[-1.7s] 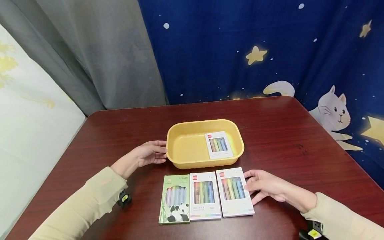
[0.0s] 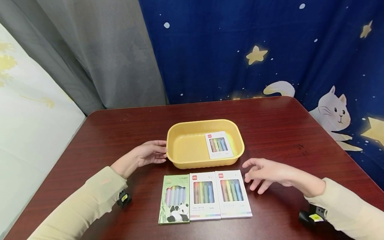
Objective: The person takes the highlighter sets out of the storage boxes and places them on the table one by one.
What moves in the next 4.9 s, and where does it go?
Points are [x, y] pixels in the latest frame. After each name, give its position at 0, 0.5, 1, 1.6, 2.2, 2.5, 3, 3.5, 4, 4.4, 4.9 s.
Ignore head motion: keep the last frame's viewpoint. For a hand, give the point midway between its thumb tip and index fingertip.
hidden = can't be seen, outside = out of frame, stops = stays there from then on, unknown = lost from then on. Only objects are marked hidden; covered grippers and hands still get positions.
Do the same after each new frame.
white highlighter box: [219, 145] [219, 145] [219, 145] [219, 145] [219, 145] [218, 145] [210, 146] [199, 147] [189, 148] stops
right hand: [242, 174] [240, 157] [229, 136] [218, 128] [216, 129] [215, 130] [210, 131] [199, 133] [192, 134] [190, 134] [188, 135]

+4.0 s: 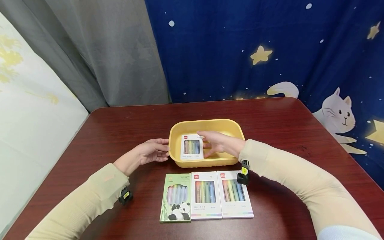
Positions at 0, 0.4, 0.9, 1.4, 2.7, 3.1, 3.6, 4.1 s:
white highlighter box: [192, 147] [190, 147] [190, 146] [189, 145] [187, 143] [189, 141] [194, 138] [202, 133]
right hand: [194, 133] [193, 133] [191, 134] [192, 135] [189, 137] [191, 134] [197, 130] [206, 125]

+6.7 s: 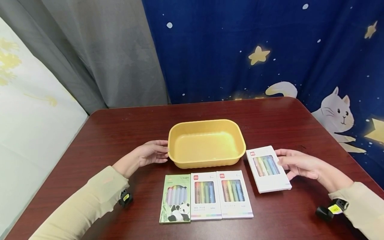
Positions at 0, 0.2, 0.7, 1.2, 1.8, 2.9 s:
white highlighter box: [268, 169] [267, 176] [266, 182] [265, 186] [264, 189] [263, 192]
right hand: [271, 160] [270, 166] [269, 172] [268, 176] [268, 180] [267, 185]

